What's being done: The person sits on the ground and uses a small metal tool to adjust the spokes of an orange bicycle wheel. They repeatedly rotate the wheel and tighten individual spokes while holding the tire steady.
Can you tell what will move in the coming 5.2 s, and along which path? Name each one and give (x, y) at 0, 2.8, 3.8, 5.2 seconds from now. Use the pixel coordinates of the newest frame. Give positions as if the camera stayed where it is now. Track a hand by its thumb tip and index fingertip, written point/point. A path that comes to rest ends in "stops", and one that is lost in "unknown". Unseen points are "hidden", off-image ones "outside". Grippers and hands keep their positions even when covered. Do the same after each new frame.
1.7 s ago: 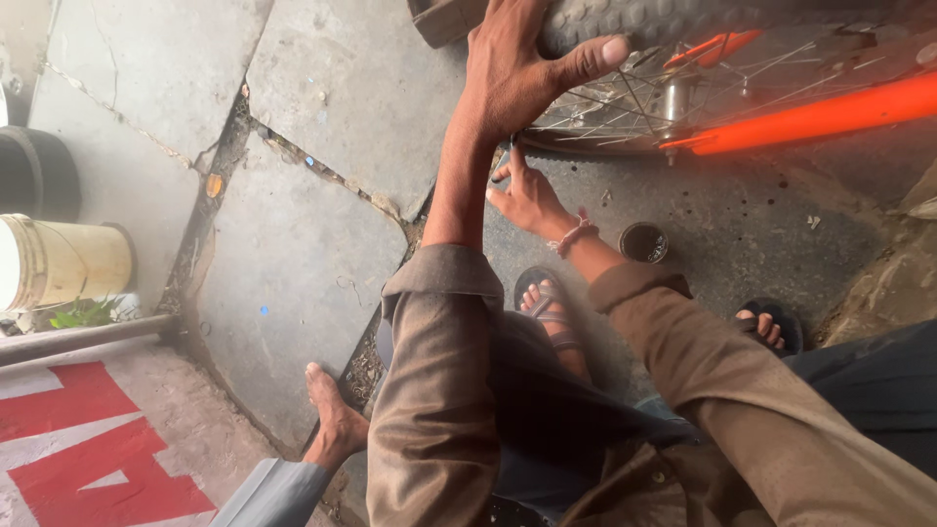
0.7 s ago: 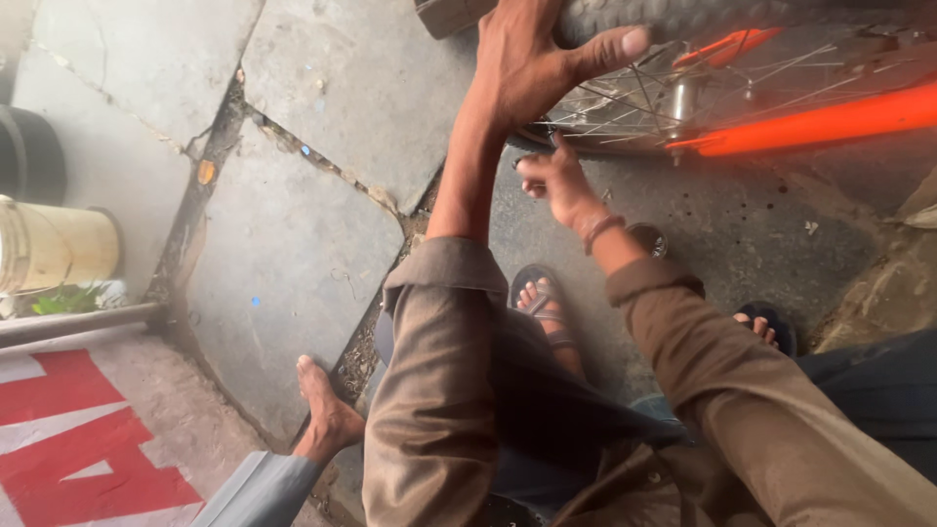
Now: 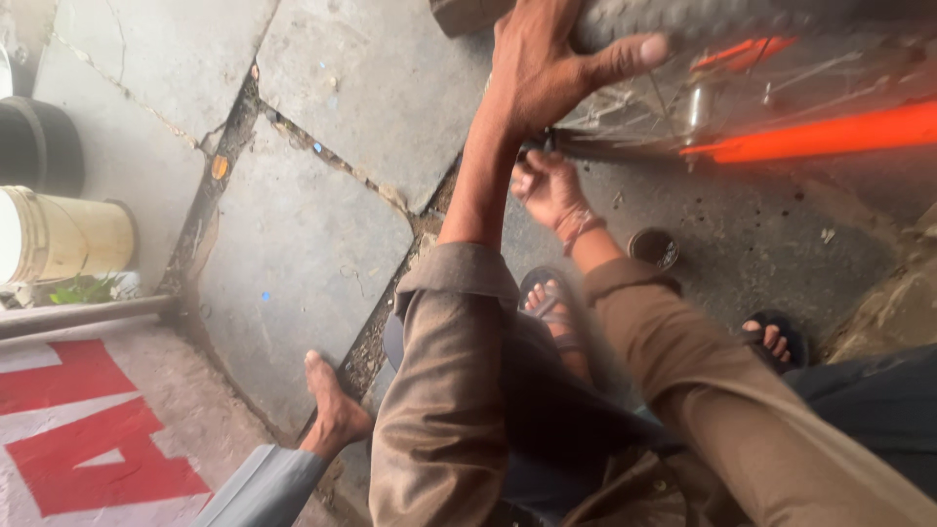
small metal spoke tool: (545, 143) (597, 146) (547, 136) (536, 140)
left hand: (655, 66)/outside (661, 44)/outside (660, 62)/outside (662, 61)/outside
right hand: (528, 154)/(529, 152) (592, 187)/(605, 144) (543, 183)/(561, 125) (519, 180)/(535, 142)

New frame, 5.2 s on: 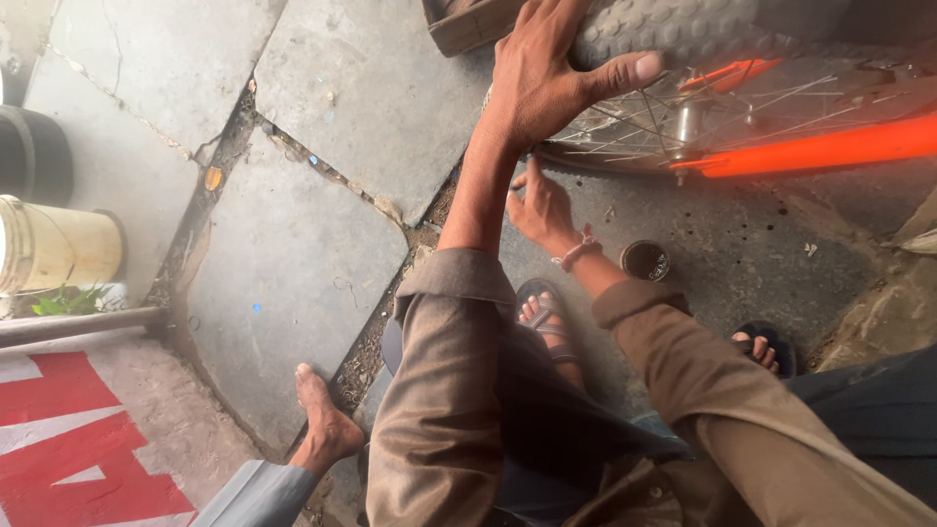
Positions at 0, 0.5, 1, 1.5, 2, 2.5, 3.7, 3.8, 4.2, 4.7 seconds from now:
small metal spoke tool: (530, 155) (543, 160) (558, 162) (551, 165) (556, 166) (550, 168) (556, 150) (553, 151) (538, 157) (566, 152)
right hand: (513, 194)/(528, 158) (539, 197)/(551, 151) (540, 201)/(552, 162) (530, 190)/(540, 164) (534, 202)/(554, 155) (559, 212)/(560, 164) (528, 195)/(564, 143) (531, 199)/(560, 139) (529, 204)/(543, 155) (534, 193)/(557, 153)

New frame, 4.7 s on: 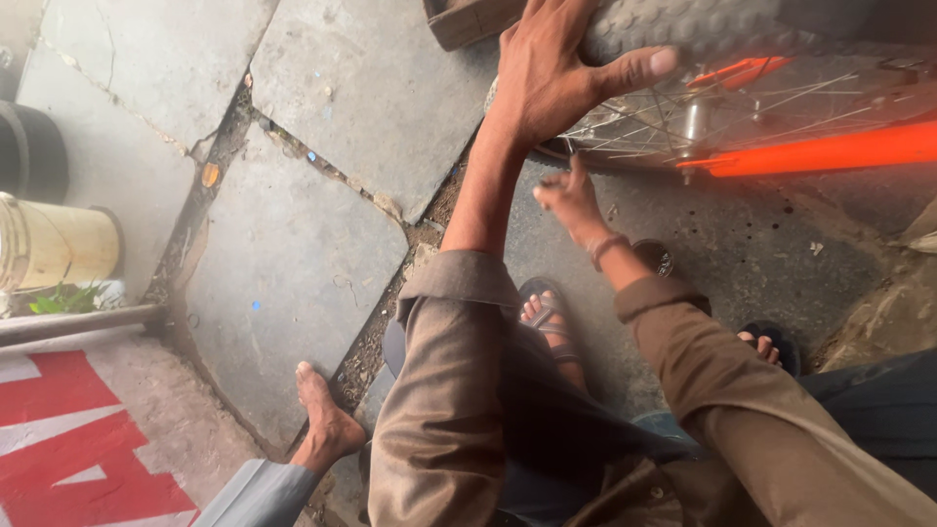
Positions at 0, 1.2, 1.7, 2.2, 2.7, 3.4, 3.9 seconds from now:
small metal spoke tool: (568, 148) (567, 147) (552, 137) (561, 168) (551, 161) (563, 172) (568, 142)
right hand: (535, 190)/(559, 149) (573, 213)/(575, 150) (540, 183)/(554, 120) (535, 212)/(567, 165) (544, 205)/(561, 151) (553, 211)/(575, 152) (562, 192)/(576, 138)

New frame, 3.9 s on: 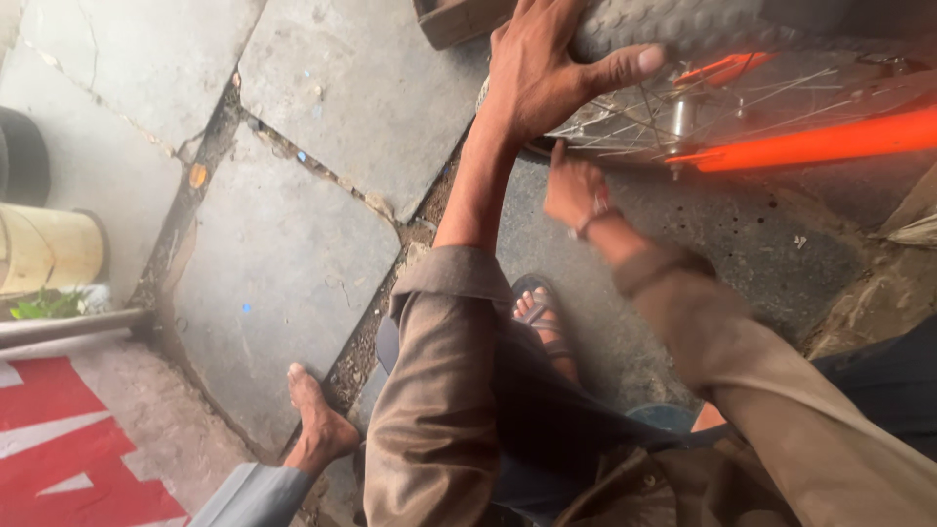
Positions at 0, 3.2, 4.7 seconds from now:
small metal spoke tool: (558, 141) (668, 232) (525, 150)
left hand: (653, 71)/outside (568, 86)/(556, 80) (562, 110)/(581, 9)
right hand: (552, 190)/(566, 137) (670, 242)/(670, 212) (512, 195)/(532, 143)

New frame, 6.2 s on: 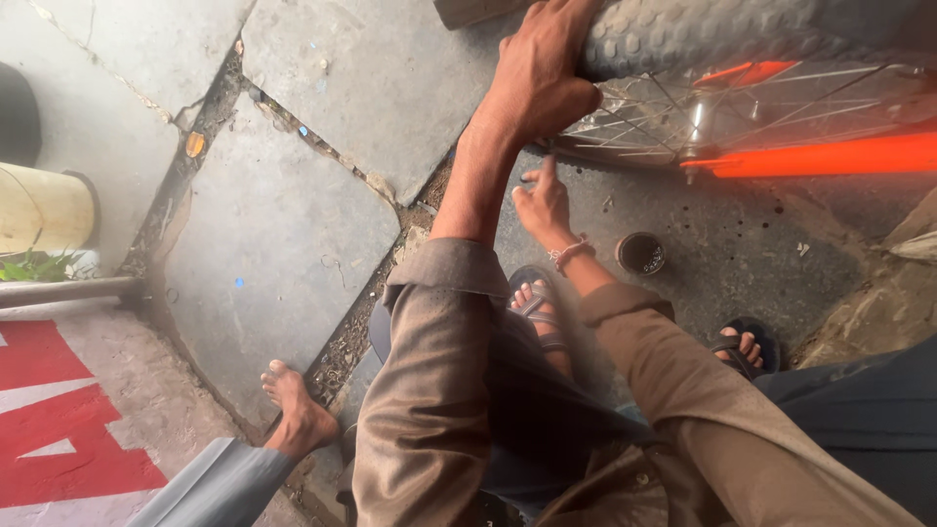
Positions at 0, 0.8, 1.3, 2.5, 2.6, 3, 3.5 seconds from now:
small metal spoke tool: (549, 149) (559, 135) (542, 144) (559, 132) (563, 161) (556, 129) (559, 161)
right hand: (520, 189)/(547, 147) (556, 185)/(561, 128) (535, 189)/(550, 139) (561, 184)/(562, 126) (563, 211)/(569, 158) (547, 189)/(568, 129) (532, 207)/(558, 156)

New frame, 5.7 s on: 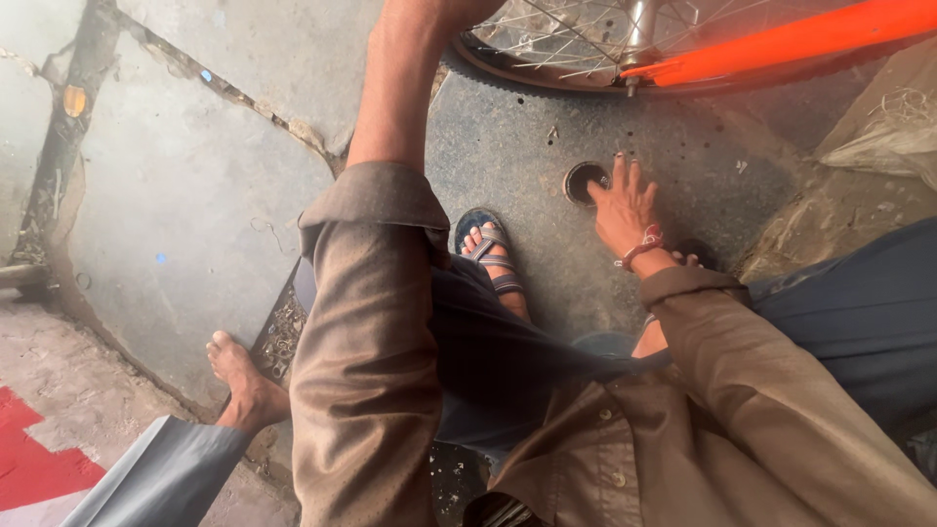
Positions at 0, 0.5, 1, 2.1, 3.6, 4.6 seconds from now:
small metal spoke tool: (622, 155) (608, 167) (614, 158) (493, 82) (510, 81) (488, 79)
right hand: (607, 204)/(591, 184) (613, 179)/(610, 156) (615, 167)/(604, 153) (485, 133)/(499, 78) (501, 121)/(510, 72) (458, 120)/(482, 61)

